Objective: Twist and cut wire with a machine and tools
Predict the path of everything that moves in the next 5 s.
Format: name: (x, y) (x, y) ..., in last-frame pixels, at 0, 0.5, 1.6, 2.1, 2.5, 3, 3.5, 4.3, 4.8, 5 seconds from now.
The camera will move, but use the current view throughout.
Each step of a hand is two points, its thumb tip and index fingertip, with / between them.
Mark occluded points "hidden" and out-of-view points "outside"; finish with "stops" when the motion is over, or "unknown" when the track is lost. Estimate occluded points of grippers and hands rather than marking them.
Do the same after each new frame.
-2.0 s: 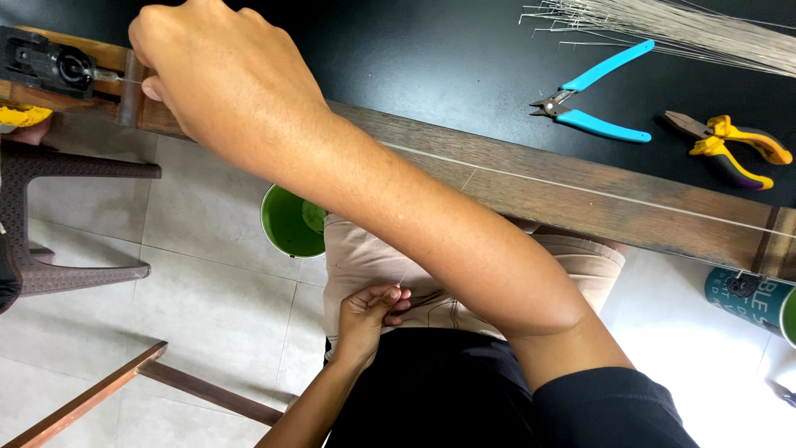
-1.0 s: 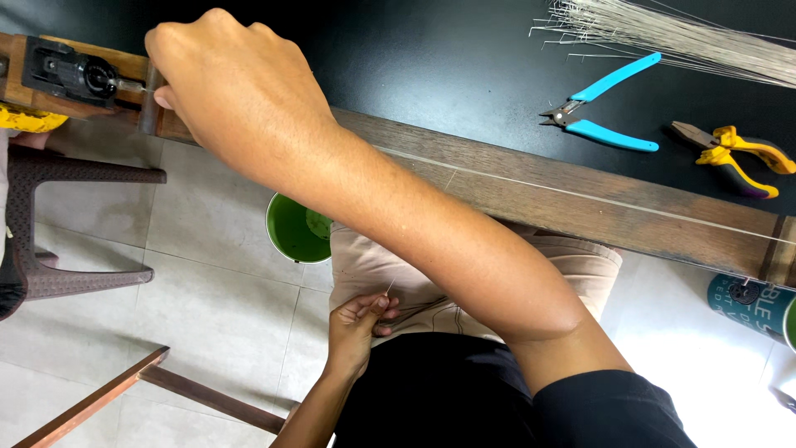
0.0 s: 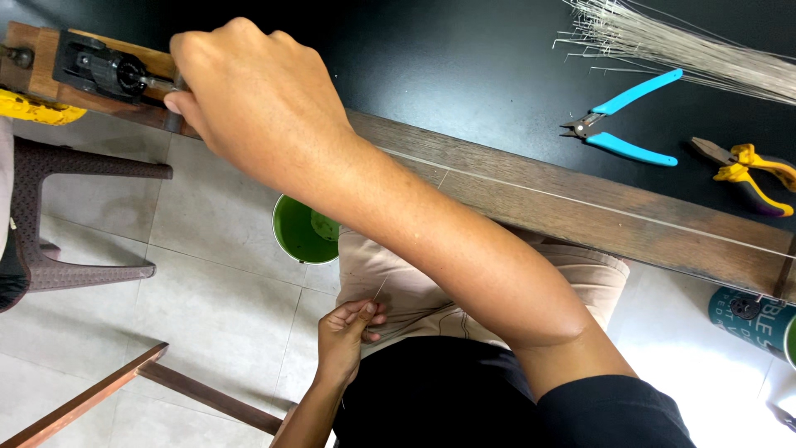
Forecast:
long silver wire: (504, 184) (504, 184) (442, 151) (436, 148) (434, 145) (427, 140) (423, 137) (418, 129) (414, 124) (413, 123)
fine wrapping wire: (383, 286) (382, 274) (401, 219) (391, 215) (384, 214) (377, 211) (369, 212) (356, 210) (345, 210) (344, 210)
left hand: (372, 304)/(376, 304) (366, 303)/(370, 301) (351, 300)/(356, 298) (342, 301)/(347, 297) (335, 300)/(340, 297) (328, 300)/(333, 297) (322, 300)/(327, 296) (310, 298)/(316, 293) (302, 297)/(309, 292) (300, 296)/(306, 292)
right hand: (181, 100)/(212, 86) (273, 62)/(290, 23) (429, 172)/(414, 165) (417, 168)/(401, 163) (405, 165)/(390, 159) (389, 162)/(372, 155) (379, 155)/(359, 151) (354, 151)/(336, 143) (341, 147)/(324, 139) (337, 146)/(322, 137)

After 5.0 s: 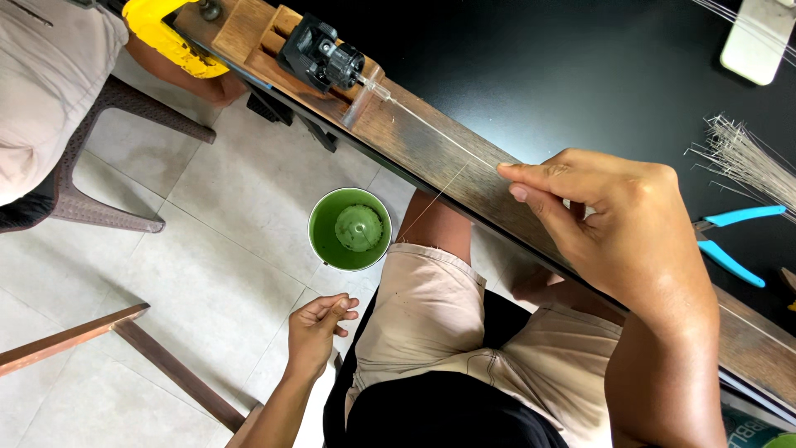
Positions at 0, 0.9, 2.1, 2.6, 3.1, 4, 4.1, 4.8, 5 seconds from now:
blue-handled wire cutters: (715, 234) (715, 234) (715, 234) (715, 234) (715, 234) (715, 234) (715, 234) (413, 177) (406, 162)
long silver wire: (493, 168) (477, 156) (449, 142) (441, 136) (435, 136) (570, 216) (570, 216) (551, 209) (551, 208)
fine wrapping wire: (409, 229) (397, 219) (384, 211) (378, 202) (376, 180) (380, 119) (380, 119) hidden hidden
left hand: (346, 300)/(349, 297) (335, 294)/(340, 293) (324, 280)/(329, 279) (323, 267)/(329, 269) (330, 239)/(333, 241) (348, 204)/(341, 185) (337, 175)/(328, 161) (388, 106)/(402, 119) (392, 104)/(398, 129)
right hand: (518, 187)/(504, 174) (497, 171)/(481, 161) (463, 148)/(445, 140) (452, 140)/(432, 130) (445, 136)/(425, 128) outside/(636, 430) (733, 263)/(733, 233) (405, 194)/(388, 188) (398, 171)/(390, 190)

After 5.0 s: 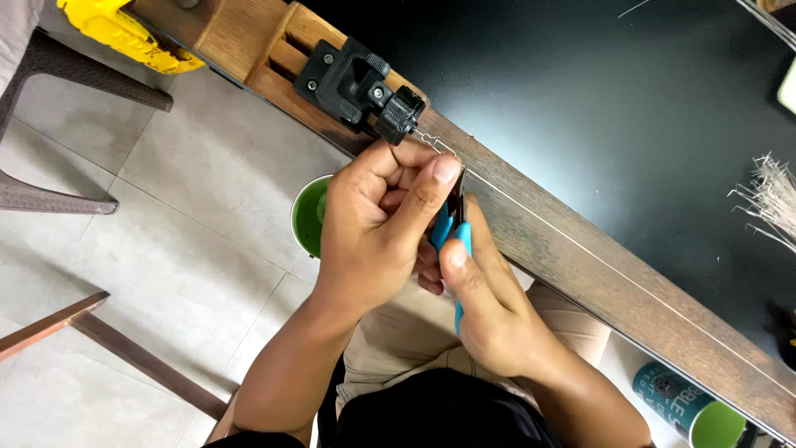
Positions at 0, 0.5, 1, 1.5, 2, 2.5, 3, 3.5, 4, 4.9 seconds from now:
blue-handled wire cutters: (454, 227) (412, 246) (387, 217) (522, 333) (604, 404) outside outside outside outside outside
long silver wire: (591, 255) (599, 237) (606, 222) (606, 222) (606, 222) (660, 334) (670, 345) (681, 355) (674, 352) hidden
left hand: (447, 164)/(445, 184) (393, 195)/(389, 194) (367, 190)/(362, 194) (343, 218)/(346, 219) (788, 385)/(771, 373) outside outside outside outside outside
right hand: (450, 247)/(424, 246) (392, 263)/(393, 245) (395, 225)/(357, 185) (406, 231)/(379, 242) (601, 409)/(579, 371) outside outside outside outside outside

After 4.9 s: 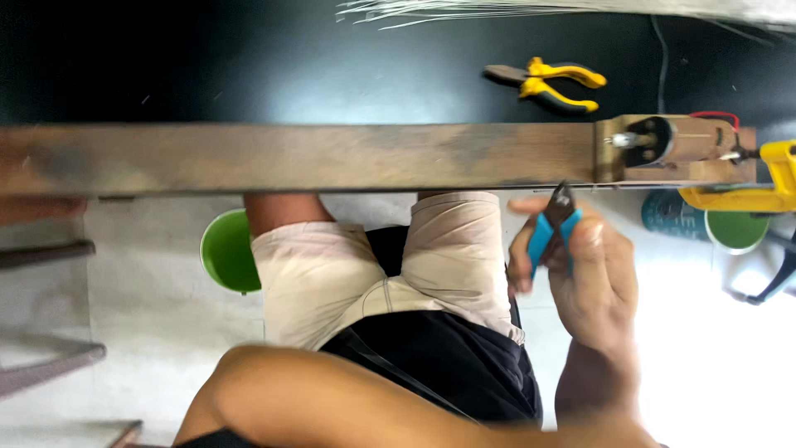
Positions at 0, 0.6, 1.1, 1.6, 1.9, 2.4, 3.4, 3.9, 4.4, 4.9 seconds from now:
blue-handled wire cutters: (556, 221) (556, 172) outside (409, 68) (411, 78) stops
long silver wire: hidden (102, 99) outside hidden hidden hidden hidden hidden hidden hidden
long silver wire: hidden hidden hidden hidden hidden hidden hidden outside (297, 18) (20, 139)
left hand: outside outside (210, 89)/(163, 40) (242, 93)/(210, 56) (232, 98)/(198, 62) (236, 99)/(214, 71) (229, 101)/(211, 77) (231, 101)/(214, 78) (226, 100)/(214, 78) (28, 180)/(58, 155)
right hand: (579, 220)/(504, 206) (463, 185)/(467, 176) outside (371, 79)/(397, 35) outside outside outside outside unknown

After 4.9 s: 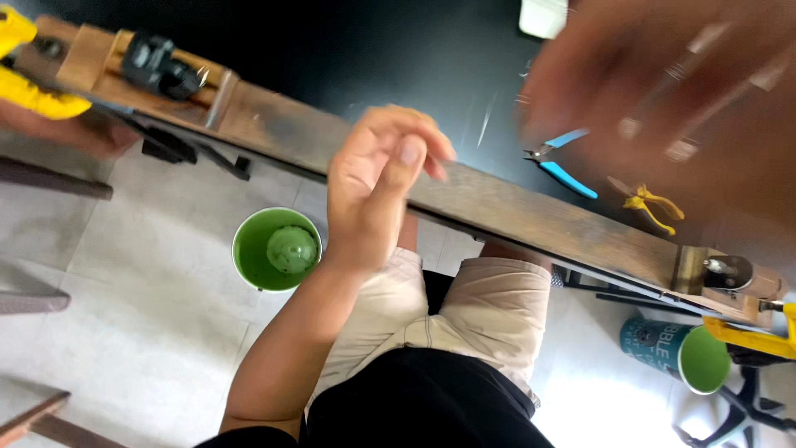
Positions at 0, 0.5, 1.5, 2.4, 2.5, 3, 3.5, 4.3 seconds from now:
yellow-handled pliers: (639, 199) (639, 199) (639, 199) (639, 199) (639, 199) (639, 199) (647, 199) (216, 97)
long silver wire: (485, 127) (314, 227) (232, 146) (244, 144) (256, 149) (329, 118) (315, 13) (270, 16)
left hand: (418, 146)/(426, 135) (302, 223)/(315, 211) (193, 111)/(210, 131) (214, 126)/(233, 142) (222, 141)/(232, 142) (236, 90)/(239, 110) (203, 40)/(209, 60) (130, 29)/(154, 48)
right hand: (647, 120)/(638, 136) (307, 227)/(312, 227) (200, 101)/(207, 111) (263, 154)/(265, 155) (271, 162)/(275, 165) (426, 121)/(450, 142) (629, 215)/(625, 175) (229, 120)/(231, 102)

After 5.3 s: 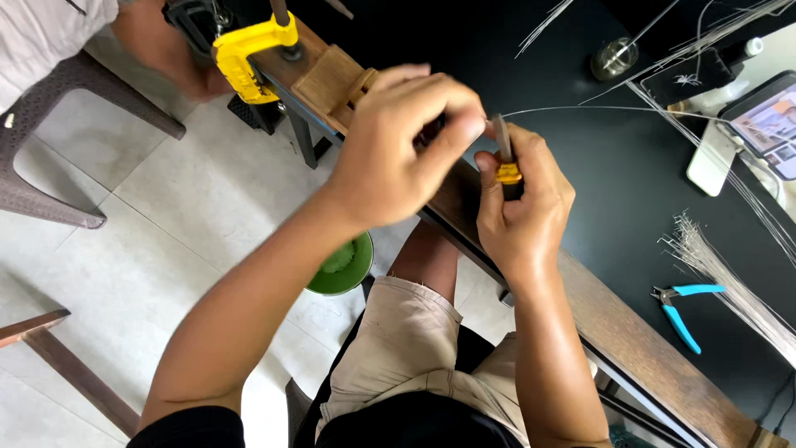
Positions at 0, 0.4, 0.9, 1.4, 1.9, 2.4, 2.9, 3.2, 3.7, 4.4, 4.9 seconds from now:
yellow-handled pliers: (507, 172) (553, 200) outside outside outside outside outside outside outside outside outside
long silver wire: (616, 107) (618, 82) outside outside outside outside outside outside outside outside hidden
left hand: (471, 107)/(476, 114) (497, 139)/(493, 145) (776, 376)/(779, 399) outside outside outside outside outside outside outside outside
right hand: (491, 149)/(490, 129) (527, 191)/(527, 161) outside/(683, 418) outside outside outside outside outside/(733, 447) outside/(727, 443) outside outside

